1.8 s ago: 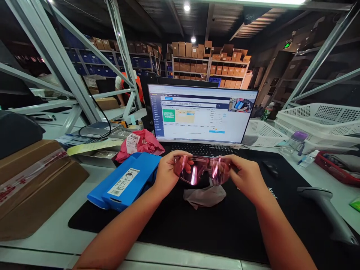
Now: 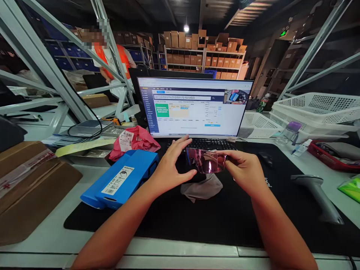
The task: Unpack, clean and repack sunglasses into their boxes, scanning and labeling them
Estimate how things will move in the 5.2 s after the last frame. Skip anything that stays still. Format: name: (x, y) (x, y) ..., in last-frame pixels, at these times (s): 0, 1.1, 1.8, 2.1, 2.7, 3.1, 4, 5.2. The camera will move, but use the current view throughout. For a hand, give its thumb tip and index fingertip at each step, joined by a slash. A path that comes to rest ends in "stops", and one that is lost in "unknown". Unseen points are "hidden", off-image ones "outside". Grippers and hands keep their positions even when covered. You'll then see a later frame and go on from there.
pink mirrored sunglass lens: (206, 160) (258, 131) (234, 137) (196, 154) (179, 177) (180, 184) (171, 184) (166, 194)
translucent white lens sleeve: hidden hidden (195, 141) (174, 156) (158, 183) (163, 188) (154, 185) (154, 191)
left hand: (194, 168)/(193, 140) (217, 155)/(217, 156) (185, 144)/(188, 139) (172, 165)/(178, 152) (162, 186)/(155, 173) (169, 174)/(168, 171) (169, 198)/(164, 208) (159, 212)/(162, 223)
right hand: (222, 158)/(215, 153) (273, 140)/(272, 134) (252, 145)/(247, 142) (211, 162)/(209, 157) (198, 171)/(190, 172) (198, 179)/(186, 179) (179, 190)/(181, 189) (182, 193)/(176, 191)

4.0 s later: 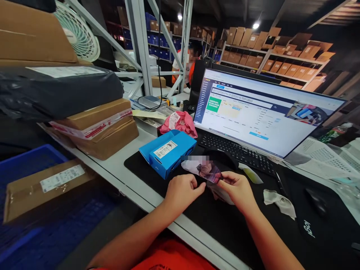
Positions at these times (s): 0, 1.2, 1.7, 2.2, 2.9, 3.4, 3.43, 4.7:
pink mirrored sunglass lens: (207, 171) (204, 177) (210, 185) (218, 169) (220, 175) (276, 160) (283, 160) hidden
translucent white lens sleeve: (192, 165) (194, 169) (201, 171) (215, 166) (216, 173) (272, 158) (280, 159) (291, 195)
gray pouch with blue drawstring: (222, 194) (222, 194) (222, 194) (222, 194) (226, 191) (228, 188) (228, 188) (218, 179)
left hand: (200, 182)/(194, 188) (194, 188)/(193, 198) (206, 188)/(198, 203) (230, 205)/(209, 203) (228, 205)/(221, 215) (241, 206)/(237, 208) (241, 206)/(239, 209) (216, 191)/(222, 193)
right hand: (214, 180)/(214, 179) (217, 183)/(213, 179) (223, 190)/(216, 184) (228, 182)/(223, 177) (229, 182)/(220, 184) (278, 173)/(280, 168) (286, 176)/(290, 171) (297, 208)/(302, 203)

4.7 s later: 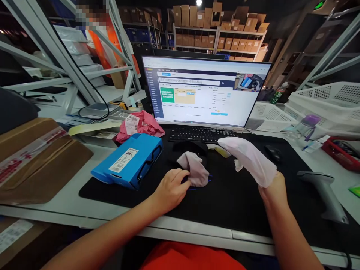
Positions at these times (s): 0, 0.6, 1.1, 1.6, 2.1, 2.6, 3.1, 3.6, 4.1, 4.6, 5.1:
translucent white lens sleeve: (249, 159) (246, 159) (229, 179) (238, 185) (223, 189) (216, 189) (218, 185) (217, 192) (208, 198) (205, 196) (203, 195)
gray pouch with blue drawstring: (194, 168) (193, 169) (180, 177) (182, 178) (182, 170) (185, 166) (182, 189) (187, 186) (177, 183) (173, 183) (176, 181)
left hand: (186, 183)/(193, 182) (192, 179)/(198, 176) (185, 188)/(190, 185) (194, 197)/(203, 178) (196, 180)/(201, 159) (192, 180)/(203, 159) (204, 192)/(214, 172) (203, 204)/(213, 202) (192, 195)/(200, 187) (187, 193)/(182, 196) (184, 195)/(182, 203)
right hand: (254, 168)/(258, 162) (251, 168)/(254, 162) (236, 186)/(235, 181) (252, 176)/(247, 173) (232, 193)/(226, 188) (224, 192)/(218, 191) (214, 188)/(210, 185) (213, 191)/(211, 188) (212, 193)/(207, 195) (206, 189)/(204, 190) (205, 191)/(203, 190)

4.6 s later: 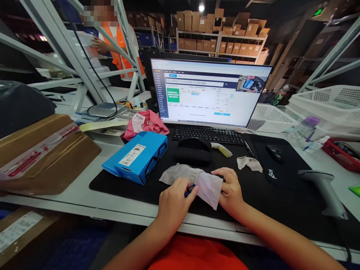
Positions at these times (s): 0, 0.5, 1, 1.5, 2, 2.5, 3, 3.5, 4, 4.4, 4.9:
gray pouch with blue drawstring: (180, 175) (182, 175) (181, 172) (184, 177) (184, 176) (180, 186) (183, 185) (186, 187) (178, 182) (211, 163) (223, 168)
black zippered sunglasses case: (193, 151) (193, 151) (193, 151) (193, 151) (193, 151) (193, 151) (193, 151) (193, 151) (193, 151) (191, 154) (198, 167)
left hand: (193, 186)/(189, 189) (190, 188)/(188, 196) (190, 187)/(189, 195) (190, 206)/(189, 203) (197, 202)/(196, 210) (183, 210)/(177, 227) (181, 218)/(169, 232) (169, 200)/(163, 211) (170, 174)/(174, 179) (184, 163)/(192, 155) (203, 192)/(210, 193)
right hand: (211, 182)/(210, 183) (210, 184)/(208, 183) (205, 184)/(202, 179) (199, 181)/(203, 186) (201, 185)/(200, 187) (220, 166)/(214, 169) (215, 186)/(207, 185) (239, 174)/(235, 169) (189, 199)/(180, 172) (222, 174)/(216, 161) (222, 165)/(219, 151)

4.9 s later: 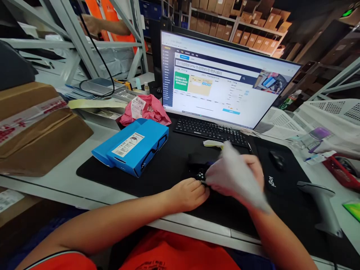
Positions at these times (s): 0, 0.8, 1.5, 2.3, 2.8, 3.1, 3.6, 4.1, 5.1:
gray pouch with blue drawstring: (233, 176) (203, 171) (213, 179) stops
black zippered sunglasses case: (201, 169) (208, 172) (215, 179) stops
yellow sunglass lens: (213, 144) (213, 144) (219, 141) (195, 160) (200, 170) (199, 169) (207, 157) (250, 134) (232, 138)
translucent white lens sleeve: (213, 143) (213, 143) (217, 141) (194, 159) (197, 170) (195, 169) (202, 158) (192, 145) hidden
left hand: (202, 195)/(209, 196) (196, 185)/(199, 177) (192, 167)/(191, 155) (186, 164)/(184, 159) (188, 166)/(190, 164) (192, 172)/(191, 159) (183, 149)/(181, 152) (173, 148)/(171, 145) (220, 149)/(219, 144)
right hand: (228, 171)/(227, 154) (215, 181)/(201, 164) (234, 147)/(227, 140) (224, 158)/(218, 151) (205, 181)/(205, 161) (204, 179)/(205, 159) (221, 167)/(220, 147) (262, 145)/(272, 126) (257, 157)/(251, 150)

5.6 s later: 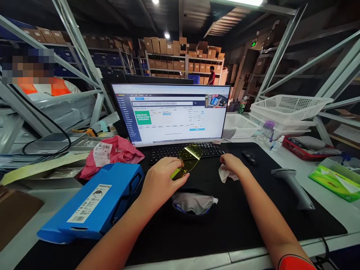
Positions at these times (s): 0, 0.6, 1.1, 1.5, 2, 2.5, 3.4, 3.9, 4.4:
yellow sunglass lens: (187, 160) (186, 160) (187, 161) (185, 159) (203, 168) (201, 161) (205, 169) (201, 178) (201, 194)
small off-white cleaning cloth: (227, 173) (219, 153) (211, 150) (195, 177) (203, 174) (201, 174) (215, 158) (210, 166) (214, 183)
left hand: (185, 171)/(182, 167) (184, 172)/(181, 167) (186, 171)/(183, 168) (190, 175)/(180, 175) (197, 185)/(194, 181) (198, 180)/(193, 180) (200, 183)/(198, 180) (199, 184)/(198, 180) (189, 207)/(195, 200)
right hand: (220, 166)/(222, 163) (227, 148)/(230, 150) (221, 151)/(222, 154) (215, 164)/(200, 180) (195, 184)/(205, 179) (198, 176)/(215, 185) (214, 158)/(219, 163) (209, 169)/(223, 179) (215, 191)/(234, 182)

